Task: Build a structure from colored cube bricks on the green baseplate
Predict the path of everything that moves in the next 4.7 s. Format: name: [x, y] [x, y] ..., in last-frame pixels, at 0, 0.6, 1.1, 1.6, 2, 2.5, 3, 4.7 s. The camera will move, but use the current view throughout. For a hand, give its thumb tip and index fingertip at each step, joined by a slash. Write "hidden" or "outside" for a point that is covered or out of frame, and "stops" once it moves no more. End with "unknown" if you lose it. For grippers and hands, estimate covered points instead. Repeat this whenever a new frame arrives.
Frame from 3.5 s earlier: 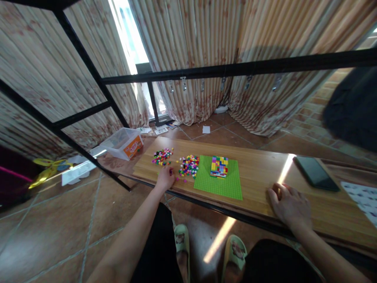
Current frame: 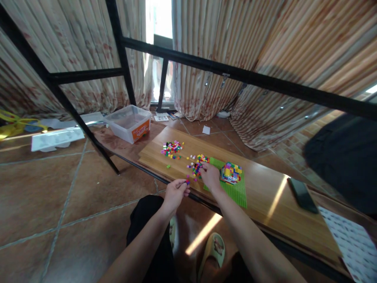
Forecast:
left hand: [190, 183]/[188, 183] [192, 180]/[190, 179] [193, 185]/[191, 185] [185, 177]/[187, 176] [187, 173]/[190, 172] [186, 171]/[188, 170] [193, 169]/[193, 175] unknown
right hand: [201, 169]/[198, 164] [200, 178]/[195, 179] [192, 182]/[190, 187] [200, 170]/[200, 166] [202, 169]/[199, 168] [197, 173]/[195, 173] [195, 172]/[194, 171] [207, 166]/[204, 164]

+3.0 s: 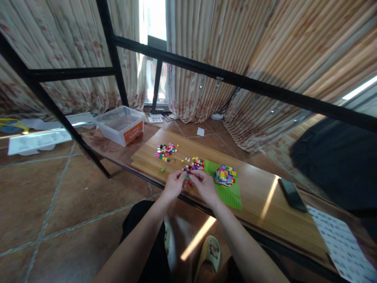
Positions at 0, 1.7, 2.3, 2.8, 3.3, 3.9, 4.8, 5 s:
red cube brick: hidden hidden hidden hidden [199, 175] [208, 179] [244, 172] [235, 168]
right hand: [190, 176]/[188, 174] [202, 169]/[199, 167] [200, 169]/[197, 167] [193, 182]/[191, 183] [201, 173]/[200, 176] [208, 181]/[206, 177] [244, 174]/[240, 172] [237, 171]/[233, 168]

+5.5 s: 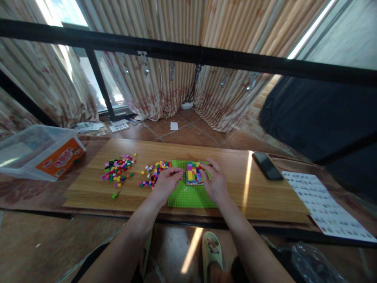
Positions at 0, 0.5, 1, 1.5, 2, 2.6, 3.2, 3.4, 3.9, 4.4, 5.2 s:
left hand: [184, 173]/[186, 173] [184, 170]/[186, 172] [185, 171]/[186, 175] [195, 173]/[199, 171] [201, 175]/[204, 172] [203, 173]/[204, 170] [200, 173]/[200, 176] [198, 171]/[198, 174] [197, 170]/[196, 173] [196, 169]/[193, 173] [192, 168]/[191, 174]
right hand: [202, 170]/[198, 165] [202, 165]/[203, 160] [199, 166]/[201, 160] [203, 166]/[202, 163] [202, 166]/[201, 163] [201, 170]/[199, 163] [199, 170]/[196, 168] [199, 171]/[196, 168] [200, 170]/[198, 168] [199, 171]/[194, 168] [200, 167]/[198, 166]

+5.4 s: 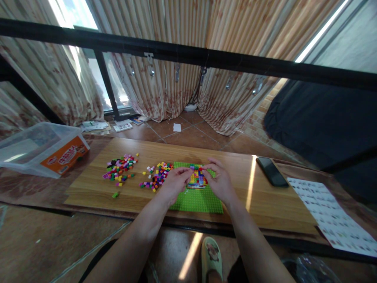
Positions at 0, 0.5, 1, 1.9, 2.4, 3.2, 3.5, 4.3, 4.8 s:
left hand: [195, 171]/[193, 176] [196, 173]/[195, 177] [196, 173]/[194, 177] [195, 170]/[195, 176] [191, 176]/[194, 170] [195, 172]/[196, 170] [193, 175]/[198, 173] [197, 178]/[202, 176] [198, 178]/[202, 175]

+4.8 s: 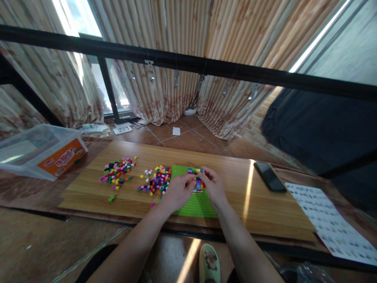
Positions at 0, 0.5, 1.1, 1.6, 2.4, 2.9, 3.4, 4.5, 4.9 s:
left hand: [196, 182]/[200, 179] [196, 180]/[200, 181] [173, 159]/[188, 164] [194, 175]/[194, 174] [193, 174]/[192, 175] [186, 176]/[190, 177] [188, 179]/[195, 176] [192, 182]/[196, 176] [192, 183]/[196, 177]
right hand: [199, 173]/[200, 168] [199, 173]/[199, 169] [179, 186]/[176, 181] [193, 177]/[193, 176] [194, 180]/[191, 173] [195, 178]/[192, 175] [195, 178]/[192, 174] [199, 171]/[201, 167] [197, 171]/[198, 167]

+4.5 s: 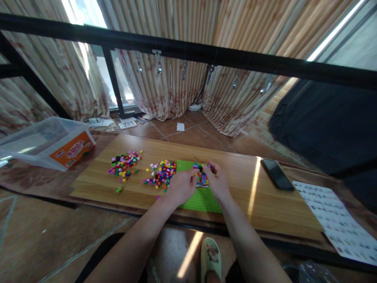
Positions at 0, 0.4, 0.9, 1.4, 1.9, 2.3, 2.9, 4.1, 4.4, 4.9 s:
black cube brick: hidden hidden hidden hidden [174, 165] [189, 167] [194, 169] [198, 169] stops
left hand: [197, 176]/[201, 171] [197, 178]/[201, 172] [158, 173]/[160, 176] [154, 175]/[156, 174] [176, 168]/[177, 168] [191, 168]/[193, 165] [197, 170]/[199, 168] [193, 175]/[200, 171] stops

